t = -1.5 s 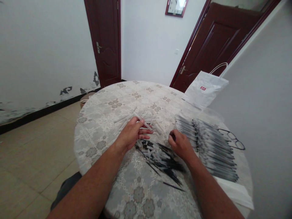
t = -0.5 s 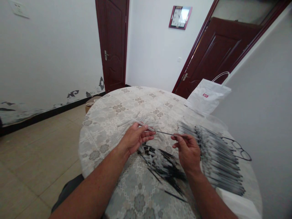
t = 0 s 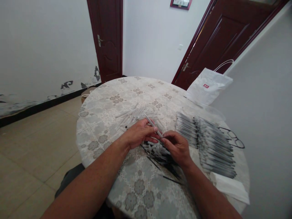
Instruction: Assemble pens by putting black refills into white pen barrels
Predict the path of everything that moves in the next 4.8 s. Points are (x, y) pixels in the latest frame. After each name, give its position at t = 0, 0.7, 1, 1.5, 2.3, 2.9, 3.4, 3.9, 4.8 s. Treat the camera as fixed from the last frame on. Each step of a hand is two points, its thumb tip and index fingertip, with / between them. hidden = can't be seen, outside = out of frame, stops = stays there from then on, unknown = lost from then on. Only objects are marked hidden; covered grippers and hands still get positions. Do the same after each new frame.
white pen barrel: (154, 127) (141, 114) (140, 115) (140, 115) (140, 116) (146, 119) (147, 119) stops
left hand: (159, 129)/(155, 126) (143, 113)/(142, 115) (143, 113)/(142, 114) (142, 113)/(141, 114) (141, 114)/(139, 113) (150, 118)/(145, 118) (150, 119)/(146, 119) (152, 120)/(147, 120) (152, 121)/(148, 120)
right hand: (163, 140)/(163, 139) (159, 139)/(155, 138) (155, 139)/(150, 139) (155, 138)/(151, 139) (152, 142)/(149, 141) (161, 127)/(158, 127) (163, 127)/(159, 124) (160, 129)/(160, 127) (160, 129)/(161, 128)

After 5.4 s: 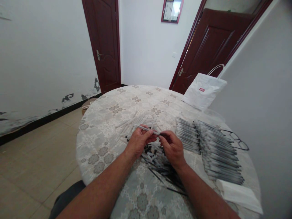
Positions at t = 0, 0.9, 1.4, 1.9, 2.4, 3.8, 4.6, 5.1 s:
white pen barrel: (148, 130) (148, 130) (149, 131) (149, 131) (148, 131) (165, 130) (162, 130) (153, 131)
left hand: (153, 130)/(148, 129) (154, 131)/(149, 131) (155, 132)/(150, 131) (156, 133)/(150, 132) (156, 133)/(151, 132) (153, 144)/(156, 143) (149, 130)/(150, 129) (143, 125)/(144, 123)
right hand: (160, 137)/(161, 135) (162, 136)/(160, 140) (162, 138)/(161, 143) (162, 139)/(161, 142) (163, 138)/(162, 144) (179, 131)/(176, 131) (178, 132)/(177, 132) (165, 138)/(164, 136)

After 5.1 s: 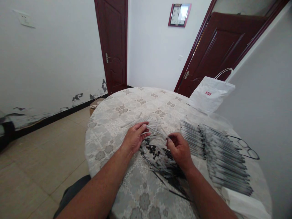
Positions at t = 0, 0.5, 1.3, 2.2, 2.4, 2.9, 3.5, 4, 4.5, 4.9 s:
white pen barrel: (157, 132) (150, 132) (152, 132) (189, 124) hidden hidden hidden hidden hidden hidden
white pen barrel: hidden hidden hidden hidden hidden hidden (164, 138) (161, 139) (150, 131) (148, 129)
left hand: (147, 126)/(149, 124) (143, 123)/(144, 122) (148, 125)/(149, 123) (152, 128)/(151, 128) (151, 127)/(150, 127) (151, 129)/(151, 128) (159, 141)/(162, 134) (159, 146)/(160, 146) (153, 130)/(151, 132) (152, 129)/(149, 129)
right hand: (169, 140)/(168, 137) (160, 145)/(157, 140) (159, 141)/(158, 143) (191, 128)/(189, 128) (193, 130)/(190, 129) (169, 135)/(169, 133) (175, 138)/(170, 140) (170, 139)/(165, 140) (175, 154)/(172, 153) (174, 153)/(172, 154)

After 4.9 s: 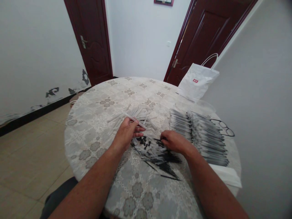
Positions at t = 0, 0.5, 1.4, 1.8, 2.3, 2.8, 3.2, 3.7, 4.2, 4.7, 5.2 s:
white pen barrel: (136, 121) (138, 122) (138, 122) (147, 128) (134, 119) (134, 120) (135, 120) (137, 120) (139, 122) (140, 123) (142, 125)
black pen refill: (160, 141) (162, 125) (157, 129) hidden hidden hidden hidden hidden hidden hidden hidden
small black pen tip: hidden hidden hidden hidden hidden hidden hidden (158, 125) (153, 127) (153, 128) (155, 130)
left hand: (140, 121)/(137, 121) (141, 122)/(139, 122) (140, 121)/(137, 123) (149, 127)/(148, 128) (136, 118)/(135, 121) (136, 118)/(135, 121) (136, 118)/(136, 121) (140, 120)/(138, 121) (143, 122)/(140, 122) (146, 124)/(142, 123) (148, 125)/(144, 126)
right hand: (164, 141)/(162, 142) (159, 128)/(159, 125) (169, 126)/(164, 119) (166, 125)/(156, 121) (150, 140)/(146, 139) (154, 140)/(151, 140) (153, 139)/(151, 139) (160, 125)/(159, 124) (154, 129)/(155, 128) (154, 130)/(155, 128) (158, 128)/(156, 136)

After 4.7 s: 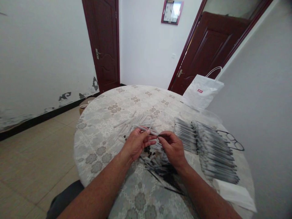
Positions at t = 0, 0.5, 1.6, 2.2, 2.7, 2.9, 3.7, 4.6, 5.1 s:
white pen barrel: (146, 130) (148, 132) (147, 132) (147, 132) (148, 132) (147, 132) (146, 129) (162, 133) (162, 135)
left hand: (152, 131)/(148, 131) (153, 133)/(150, 133) (154, 134)/(151, 135) (154, 134)/(151, 135) (155, 134)/(152, 135) (155, 134)/(152, 135) (151, 130)/(152, 130) (153, 139)/(157, 138) (154, 140)/(157, 141)
right hand: (160, 138)/(161, 136) (164, 136)/(161, 144) (163, 138)/(161, 148) (163, 139)/(161, 147) (164, 137)/(161, 147) (162, 138)/(161, 142) (157, 149)/(157, 149) (174, 131)/(172, 129) (171, 132)/(169, 132)

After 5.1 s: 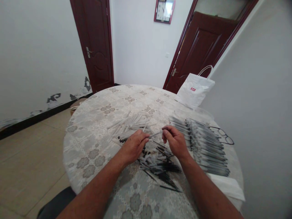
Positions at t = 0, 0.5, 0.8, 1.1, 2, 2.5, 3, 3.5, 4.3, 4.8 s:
white pen barrel: (156, 134) (156, 134) (155, 133) (164, 128) (177, 120) hidden hidden hidden hidden hidden
white pen barrel: hidden hidden hidden hidden hidden hidden (148, 117) (149, 120) (162, 130) (147, 133)
left hand: (148, 139)/(152, 140) (149, 140)/(152, 141) (151, 138)/(153, 137) (147, 135)/(147, 134) (136, 126)/(136, 126) (132, 124)/(133, 125) (130, 123)/(131, 125) (128, 124)/(129, 126) (139, 132)/(140, 132) (143, 131)/(143, 133)
right hand: (165, 131)/(163, 131) (163, 131)/(162, 132) (156, 135)/(155, 133) (166, 127)/(163, 126) (181, 124)/(179, 124) (174, 121)/(173, 121) (152, 116)/(146, 114) (152, 120)/(150, 119) (164, 131)/(164, 133) (159, 140)/(157, 139)

